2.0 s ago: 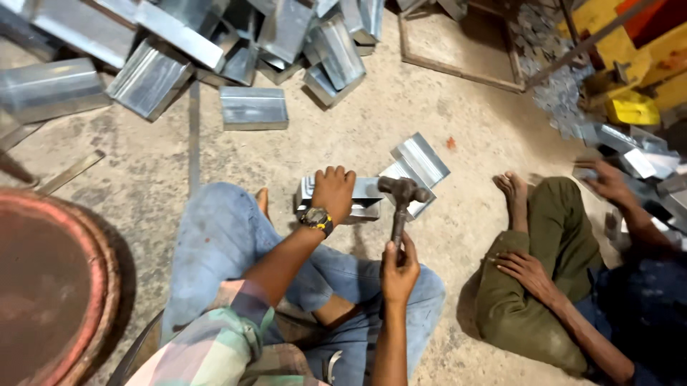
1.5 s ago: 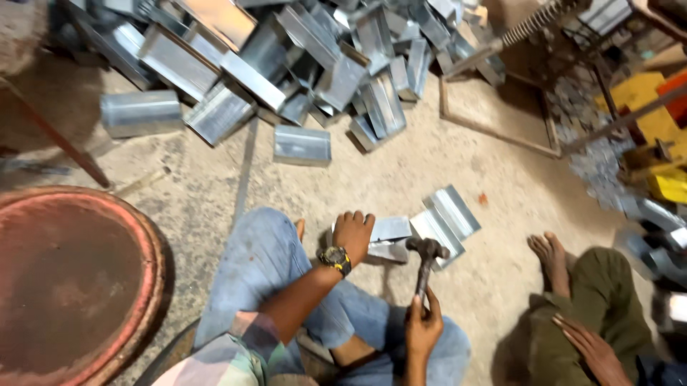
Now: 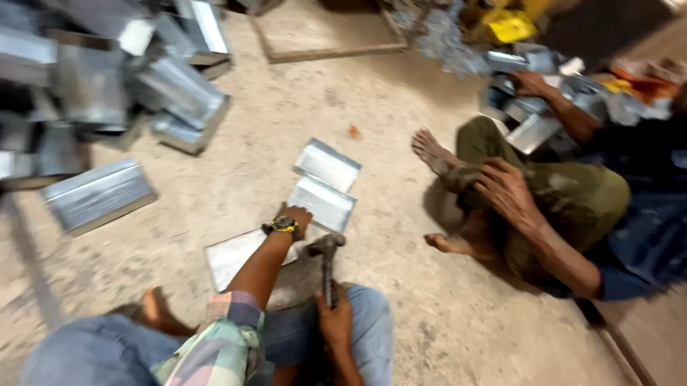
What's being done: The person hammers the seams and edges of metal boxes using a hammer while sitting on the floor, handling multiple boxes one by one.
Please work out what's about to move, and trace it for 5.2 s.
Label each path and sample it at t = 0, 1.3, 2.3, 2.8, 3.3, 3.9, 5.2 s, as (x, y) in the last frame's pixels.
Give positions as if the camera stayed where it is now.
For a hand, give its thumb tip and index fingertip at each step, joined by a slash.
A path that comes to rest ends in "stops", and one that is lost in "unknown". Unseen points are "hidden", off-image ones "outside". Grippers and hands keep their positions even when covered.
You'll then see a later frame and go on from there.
ball-peen hammer: (327, 263) (329, 265) (306, 255) (312, 274) (306, 268) (340, 263) (329, 261)
sheet metal box: (321, 204) (245, 264) (238, 238) (237, 264) (243, 274) (243, 250) (240, 259)
left hand: (305, 231)/(310, 218) (216, 257)/(212, 243) (257, 234)/(236, 201) (259, 260)/(238, 218) (261, 263)/(243, 230) (272, 254)/(250, 207) (239, 222)/(243, 225)
right hand: (320, 291)/(333, 279) (319, 293)/(328, 283) (307, 299)/(320, 272) (310, 314)/(322, 287) (309, 299)/(316, 274) (336, 311)/(350, 284) (329, 304)/(340, 278)

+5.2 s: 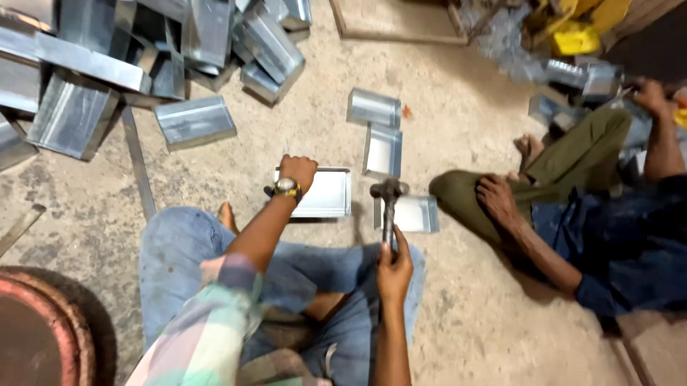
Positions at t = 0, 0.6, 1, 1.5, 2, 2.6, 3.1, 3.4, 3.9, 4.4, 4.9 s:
ball-peen hammer: (389, 209) (384, 193) (367, 208) (394, 207) (364, 201) (328, 205) (371, 176) (379, 185) (400, 210) (362, 197) (347, 199)
sheet metal box: (315, 193) (318, 189) (318, 195) (314, 197) (325, 197) (324, 196) (315, 184) (315, 187) (304, 186) (300, 188) (296, 191)
left hand: (308, 169)/(310, 173) (324, 198)/(324, 178) (320, 200)/(322, 183) (276, 201)/(273, 179) (290, 203)/(285, 184) (292, 202)/(283, 185) (311, 172)/(312, 167) (309, 181)/(313, 172) (294, 185)/(299, 173) stops
right hand: (384, 243)/(395, 226) (380, 227)/(393, 204) (373, 239)/(380, 219) (377, 238)/(390, 218) (358, 233)/(371, 212) (333, 236)/(345, 214) (374, 222)/(388, 192) (370, 233)/(384, 207) (387, 249)/(407, 224) (362, 234)/(375, 216) (348, 238)/(356, 215)

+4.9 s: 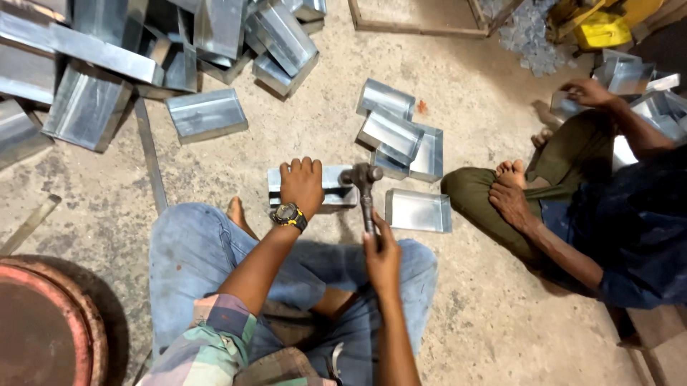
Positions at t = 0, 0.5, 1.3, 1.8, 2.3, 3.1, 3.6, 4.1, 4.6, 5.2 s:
ball-peen hammer: (365, 194) (431, 195) (364, 187) (409, 206) (407, 196) (329, 182) (333, 184) (351, 173) (333, 192) (358, 195)
sheet metal box: (311, 183) (356, 176) (355, 177) (317, 189) (349, 182) (354, 181) (349, 180) (351, 176) (354, 179) (347, 177)
left hand: (314, 176)/(315, 170) (325, 191)/(319, 176) (323, 192)/(319, 176) (325, 183)/(329, 172) (311, 196)/(302, 177) (314, 196)/(304, 174) (312, 197)/(301, 175) (313, 195)/(303, 174) (313, 194)/(304, 174) (315, 199)/(305, 180)
right hand: (365, 234)/(374, 211) (403, 248)/(422, 220) (367, 235)/(374, 208) (403, 250)/(416, 225) (394, 251)/(416, 221) (348, 218)/(351, 190) (346, 225)/(350, 202) (359, 225)/(368, 199) (345, 231)/(349, 206) (349, 238)/(363, 216)

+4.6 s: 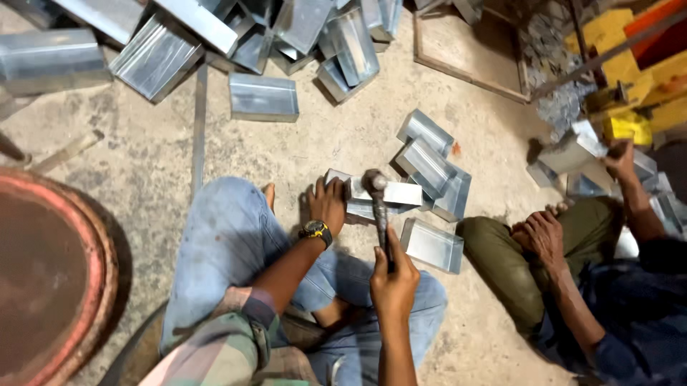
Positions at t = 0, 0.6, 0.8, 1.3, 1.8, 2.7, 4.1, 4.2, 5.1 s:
ball-peen hammer: (379, 204) (398, 213) (394, 205) (402, 206) (415, 227) (432, 243) (446, 236) (460, 240) (415, 223)
sheet metal box: (384, 195) (379, 191) (383, 192) (380, 195) (370, 189) hidden hidden hidden hidden
sheet metal box: hidden hidden hidden hidden hidden (450, 237) (361, 191) (363, 189) (360, 185)
left hand: (341, 198)/(339, 178) (343, 204)/(338, 183) (342, 199)/(339, 179) (340, 200)/(336, 180) (331, 197)/(324, 179) (341, 42)/(333, 34) (374, 192)/(365, 157) (376, 188)/(367, 154) (363, 193)/(365, 157)
right hand: (380, 243)/(391, 221) (380, 250)/(397, 233) (383, 245)/(399, 225) (384, 246)/(401, 227) (399, 256)/(416, 244) (410, 262)/(424, 252) (421, 269)/(442, 257) (429, 273)/(452, 262) (399, 256)/(415, 244)

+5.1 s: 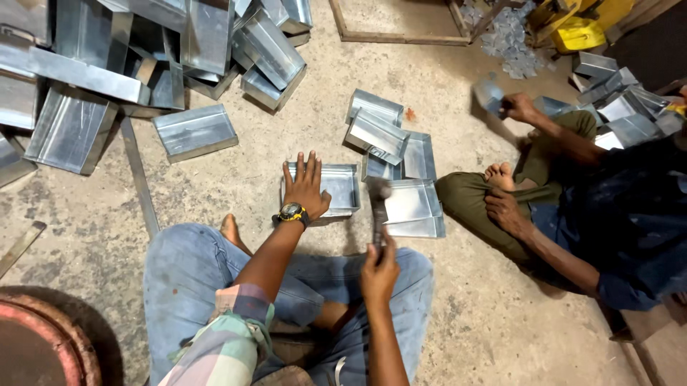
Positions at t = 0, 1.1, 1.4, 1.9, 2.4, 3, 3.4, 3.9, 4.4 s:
ball-peen hammer: (379, 210) (371, 208) (401, 214) (427, 214) (401, 196) (393, 202) (449, 218) (401, 218) (423, 234)
sheet metal box: (321, 188) (319, 207) (316, 204) (323, 172) (317, 168) (319, 204) (326, 197) (327, 198) (319, 208)
left hand: (326, 195)/(317, 159) (328, 224)/(318, 182) (310, 184)/(312, 175) (333, 187)/(320, 146) (331, 187)/(323, 146) (321, 199)/(327, 175) (327, 195)/(331, 186) (330, 207)/(332, 185) (284, 212)/(262, 189)
right hand: (372, 247)/(385, 230) (366, 237)/(381, 216) (392, 247)/(406, 231) (406, 254)/(423, 231) (393, 235)/(402, 220) (386, 241)/(395, 226) (428, 259)/(438, 242) (391, 258)/(396, 243) (409, 276)/(421, 256)

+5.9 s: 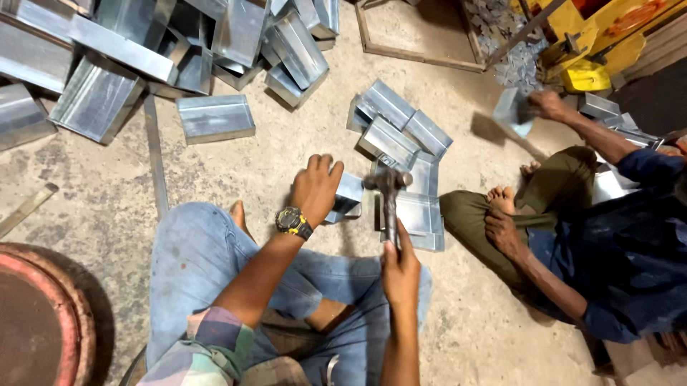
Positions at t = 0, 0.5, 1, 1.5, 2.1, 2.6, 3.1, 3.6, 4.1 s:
ball-peen hammer: (389, 202) (491, 237) (396, 209) (393, 207) (385, 213) (365, 213) (415, 229) (347, 208) (421, 198)
sheet metal box: (337, 193) (319, 193) (323, 195) (323, 193) (323, 196) (317, 195) (337, 197) (348, 194) (324, 186)
left hand: (327, 182)/(335, 168) (319, 189)/(323, 180) (321, 190)/(326, 181) (320, 195)/(325, 184) (321, 197)/(324, 183) (320, 190)/(325, 179) (297, 203)/(296, 183) (306, 203)/(303, 186) (329, 176)/(329, 170)
right hand: (384, 242)/(395, 218) (455, 273)/(486, 249) (390, 243)/(400, 224) (381, 244)/(394, 223) (376, 248)/(386, 231) (363, 251)/(369, 235) (385, 274)/(401, 254) (344, 251)/(353, 229) (401, 253)/(424, 229)

